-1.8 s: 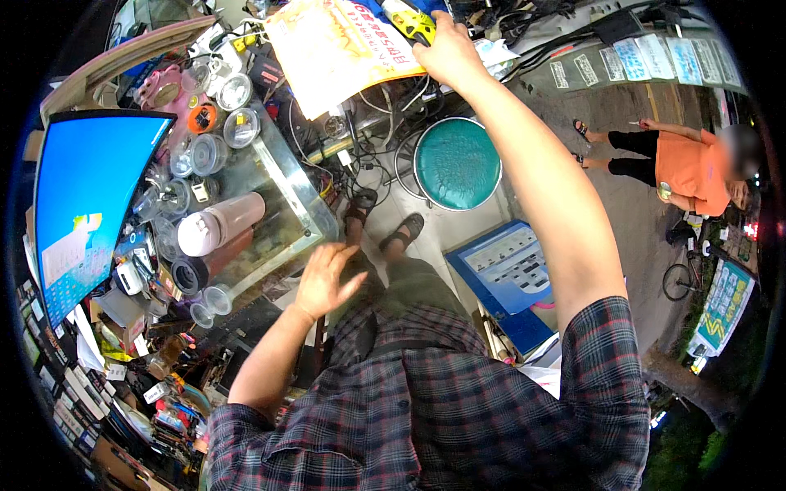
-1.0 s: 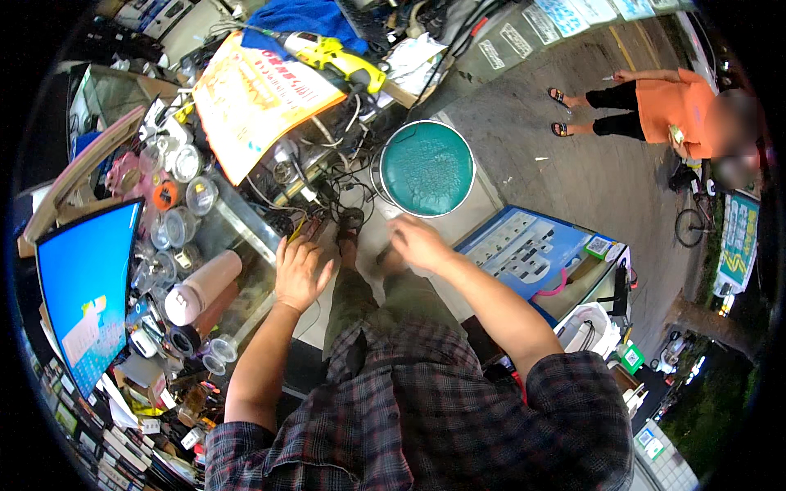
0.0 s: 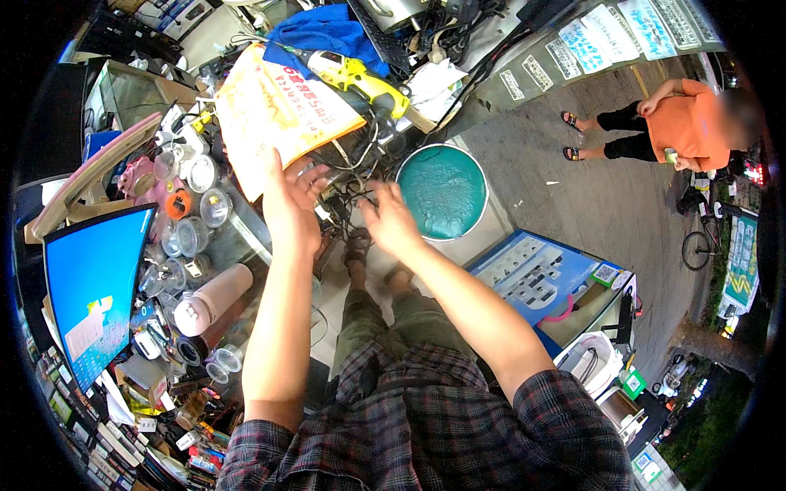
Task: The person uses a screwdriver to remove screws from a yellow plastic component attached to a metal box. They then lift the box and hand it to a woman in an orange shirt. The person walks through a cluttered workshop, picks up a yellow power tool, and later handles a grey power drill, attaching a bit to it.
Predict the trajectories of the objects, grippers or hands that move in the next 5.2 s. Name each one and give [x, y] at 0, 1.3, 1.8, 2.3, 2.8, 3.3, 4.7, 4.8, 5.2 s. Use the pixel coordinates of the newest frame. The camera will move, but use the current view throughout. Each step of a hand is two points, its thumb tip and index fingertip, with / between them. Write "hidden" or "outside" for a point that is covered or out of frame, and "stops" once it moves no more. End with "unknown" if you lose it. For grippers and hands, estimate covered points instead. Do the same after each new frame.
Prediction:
orange and yellow printed flyer: [280, 117] [315, 45] [335, 40] [330, 61] [322, 97] stops
grey corded power drill: hidden [280, 94] [342, 113] [364, 125] [526, 183] [475, 335] [388, 310] [397, 332] [347, 281]
left hand: [273, 157]/[292, 150] [360, 53]/[326, 34] [335, 32]/[307, 26] [277, 3]/[294, 32] [308, 252]/[325, 232] [445, 430]/[454, 392] [397, 326]/[393, 294] [395, 345]/[401, 315] [321, 287]/[364, 271]
right hand: [363, 202]/[373, 185] [313, 122]/[306, 100] [326, 121]/[329, 81] [393, 185]/[405, 136] [526, 263]/[507, 213] [496, 384]/[484, 346] [442, 344]/[446, 333] [460, 321]/[464, 305] [439, 315]/[420, 315]

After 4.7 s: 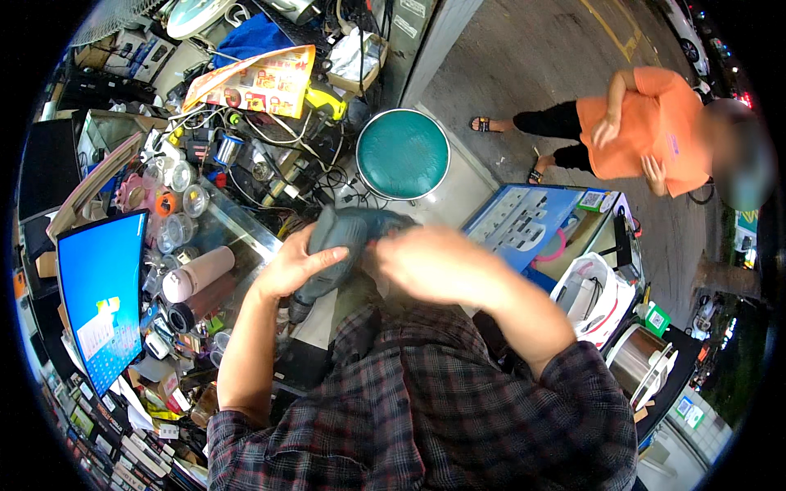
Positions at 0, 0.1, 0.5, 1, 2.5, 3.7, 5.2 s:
grey corded power drill: [338, 245] [348, 264] [301, 227] [286, 222] [358, 316] [327, 335] [344, 341]
left hand: [345, 257]/[345, 233] [343, 274]/[355, 251] [268, 227]/[315, 217] [261, 218]/[295, 216] [368, 282]/[346, 245] [330, 305]/[346, 290] [347, 298]/[368, 311]
right hand: [395, 272]/[400, 262] [404, 242]/[407, 227] [399, 251]/[385, 258] [420, 285]/[431, 277] [374, 270]/[375, 272] [388, 327]/[400, 312] [372, 317]/[379, 304]

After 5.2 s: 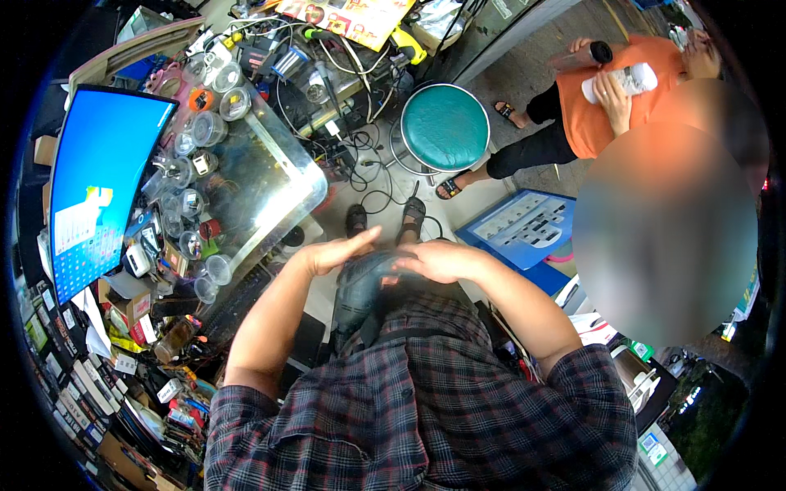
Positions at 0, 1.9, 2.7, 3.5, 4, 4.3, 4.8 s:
grey corded power drill: [359, 288] [336, 279] [329, 277] [329, 281] [317, 272] [319, 281] [312, 260]
left hand: [380, 237]/[390, 262] [374, 262]/[359, 247] [366, 266]/[366, 234] [371, 268]/[368, 260] [356, 254]/[351, 250] [362, 265]/[365, 259] [344, 236]/[347, 221]
right hand: [397, 266]/[402, 258] [397, 273]/[407, 266] [394, 213]/[405, 207] [375, 197]/[385, 203] [382, 236]/[402, 234] [386, 211]/[378, 239] [390, 289]/[396, 282]

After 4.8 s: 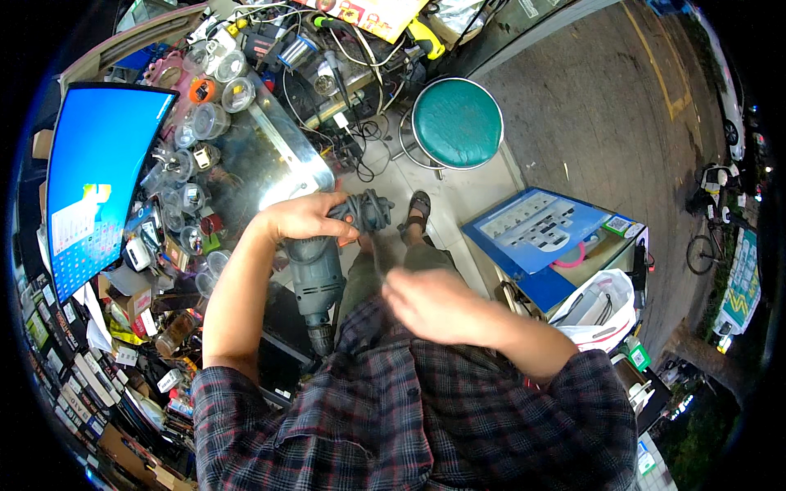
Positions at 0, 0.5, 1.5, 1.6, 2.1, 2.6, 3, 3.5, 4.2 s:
grey corded power drill: [316, 264] [325, 273] [312, 276] [315, 283] [326, 263] [337, 282] [346, 283] [351, 273] [345, 276]
left hand: [349, 240]/[353, 223] [372, 252]/[361, 253] [352, 254]/[346, 254] [361, 271]/[354, 267] [358, 224]/[361, 232] [371, 274]/[374, 269] [373, 258]/[382, 261] [379, 247]/[370, 238] [363, 224]/[379, 227]
right hand: [396, 298]/[403, 290] [374, 268]/[383, 262] [397, 283]/[412, 281] [398, 253]/[414, 239] [371, 290]/[381, 286] [400, 225]/[414, 220] [394, 252]/[391, 244] [401, 221]/[374, 224] [381, 256]/[350, 242]

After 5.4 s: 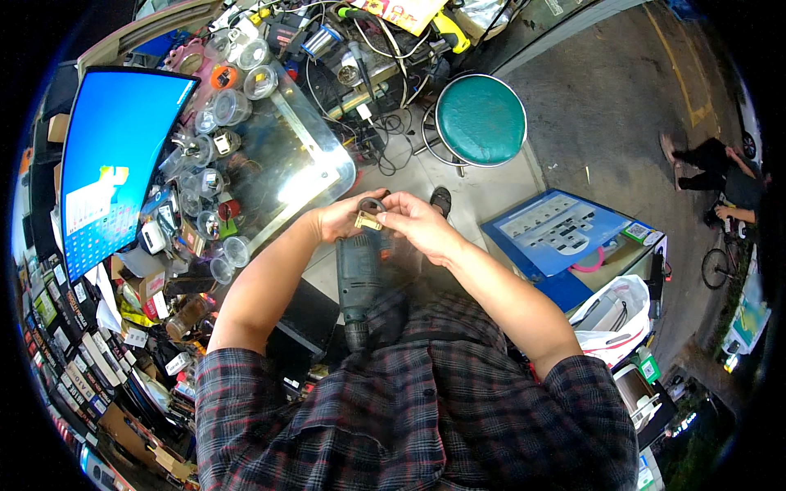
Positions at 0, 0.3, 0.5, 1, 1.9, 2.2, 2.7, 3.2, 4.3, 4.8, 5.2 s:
grey corded power drill: [359, 265] [354, 266] [352, 266] [356, 267] [357, 268] [349, 265] [347, 263] [356, 265] [350, 261] [368, 259] [399, 225]
left hand: [380, 191]/[395, 212] [366, 187]/[390, 202] [367, 187]/[389, 203] [381, 192]/[393, 229] [388, 211]/[400, 224] [381, 227]/[389, 235] [377, 219]/[382, 225] [381, 221]/[390, 218] [362, 222]/[380, 210] [385, 219]/[403, 209] [388, 248]/[383, 247]
right hand: [380, 214]/[377, 208] [391, 212]/[395, 191] [387, 216]/[386, 191] [389, 236]/[392, 221] [393, 225]/[398, 207] [403, 205]/[392, 213] [399, 215]/[405, 197] [402, 213]/[391, 211] [399, 195]/[397, 197] [415, 211]/[403, 232] [457, 209]/[450, 211]

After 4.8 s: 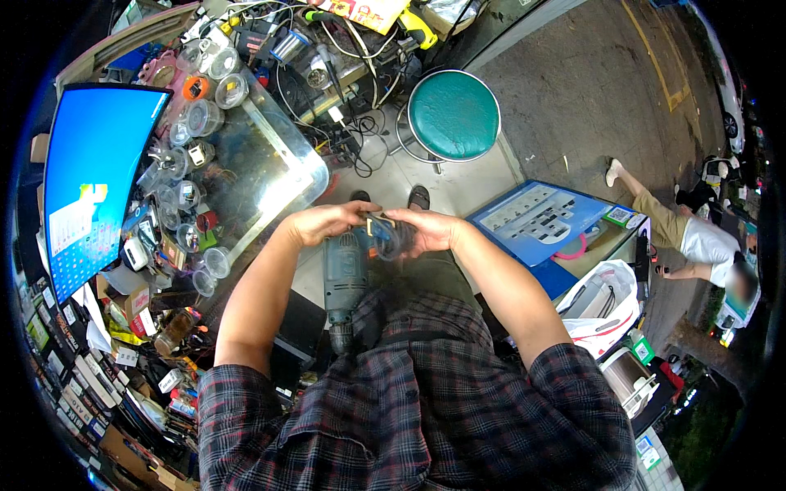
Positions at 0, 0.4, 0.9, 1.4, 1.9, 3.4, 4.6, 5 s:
grey corded power drill: [346, 261] [376, 225] [379, 249] [380, 250] [383, 255] [363, 281] [365, 316] [355, 302]
left hand: [360, 220]/[378, 209] [365, 249]/[361, 249] [360, 267]/[355, 274] [363, 263]/[357, 275] [368, 269]/[366, 274] [354, 300]/[358, 288] [342, 321]/[349, 330] [451, 351]/[463, 348]
right hand: [390, 210]/[380, 232] [432, 205]/[426, 208] [427, 262]/[416, 233] [426, 231]/[417, 219] [425, 256]/[416, 233] [386, 267]/[384, 273] [388, 305]/[362, 277] [378, 301]/[356, 271]

